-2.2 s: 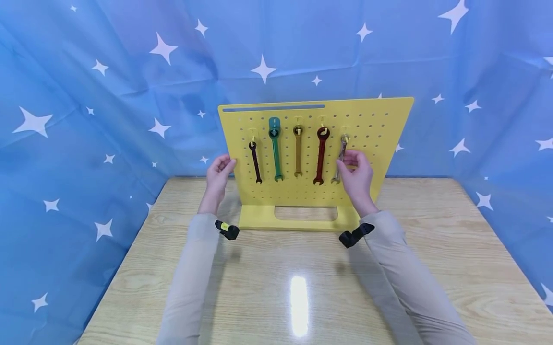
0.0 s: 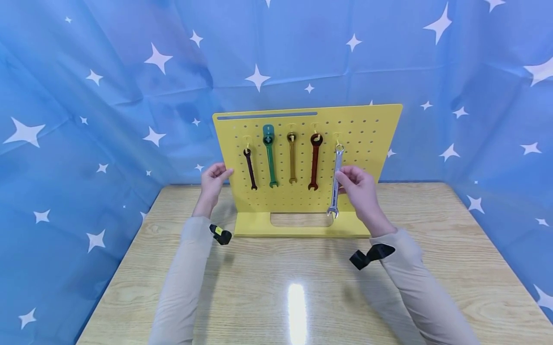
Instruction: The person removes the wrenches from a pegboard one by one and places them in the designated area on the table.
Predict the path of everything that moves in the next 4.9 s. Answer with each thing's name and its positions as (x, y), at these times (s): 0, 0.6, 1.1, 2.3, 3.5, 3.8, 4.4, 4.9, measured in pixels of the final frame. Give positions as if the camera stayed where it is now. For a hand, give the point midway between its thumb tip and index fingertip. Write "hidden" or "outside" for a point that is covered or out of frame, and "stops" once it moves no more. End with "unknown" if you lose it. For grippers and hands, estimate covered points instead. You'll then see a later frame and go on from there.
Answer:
silver wrench: (336, 181) (342, 180) (358, 192) (396, 243) (396, 273) (397, 273) stops
right hand: (343, 174) (346, 171) (363, 182) (400, 233) (402, 266) (402, 266) (404, 268) (406, 270)

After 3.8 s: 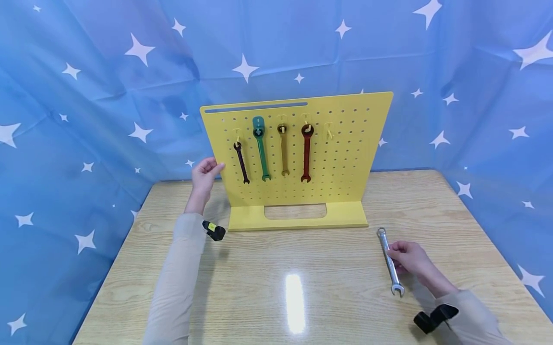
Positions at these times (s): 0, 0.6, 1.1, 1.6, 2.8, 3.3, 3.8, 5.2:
right hand: (395, 255) (397, 256) (398, 258) (399, 257) (399, 231) (368, 203) (344, 184) (313, 160)

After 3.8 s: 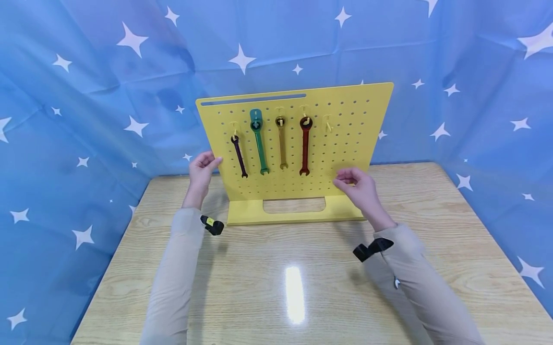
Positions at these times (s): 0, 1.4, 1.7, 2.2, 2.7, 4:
red wrench: (305, 147) (305, 147) (304, 149) (307, 154) (308, 159) (313, 158)
right hand: (343, 178) (312, 154) (311, 154) (313, 159) (315, 163) (319, 159)

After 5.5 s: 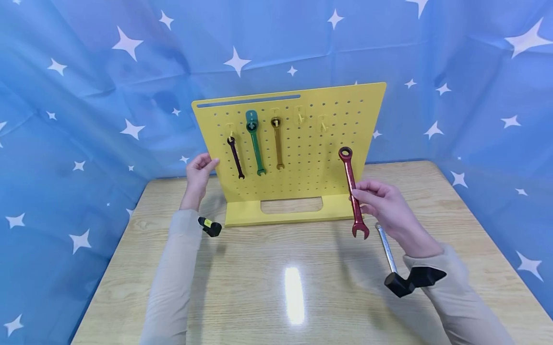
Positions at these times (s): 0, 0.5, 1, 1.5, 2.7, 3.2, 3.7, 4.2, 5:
red wrench: (353, 192) (373, 204) (391, 217) (403, 232) (406, 250) (404, 251) stops
right hand: (359, 192) (379, 204) (398, 216) (409, 232) (411, 248) stops

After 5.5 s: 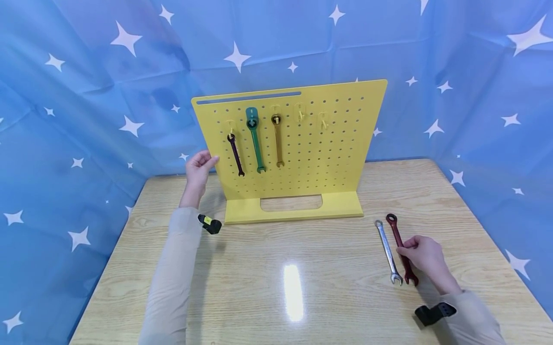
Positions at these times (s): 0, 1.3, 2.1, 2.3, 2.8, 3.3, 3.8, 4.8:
right hand: (410, 251) (374, 202) (337, 179) (328, 174) (309, 162) (293, 152) (287, 142) (283, 146)

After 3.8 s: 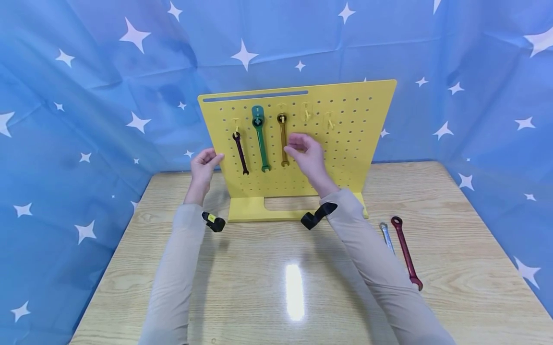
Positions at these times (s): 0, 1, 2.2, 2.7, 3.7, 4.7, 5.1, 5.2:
gold wrench: (283, 141) (281, 144) (284, 156) (287, 156) (321, 173) (358, 192) (369, 200) (372, 202)
right hand: (293, 142) (289, 146) (290, 158) (293, 158) (328, 175) (365, 194) (375, 202) (379, 204)

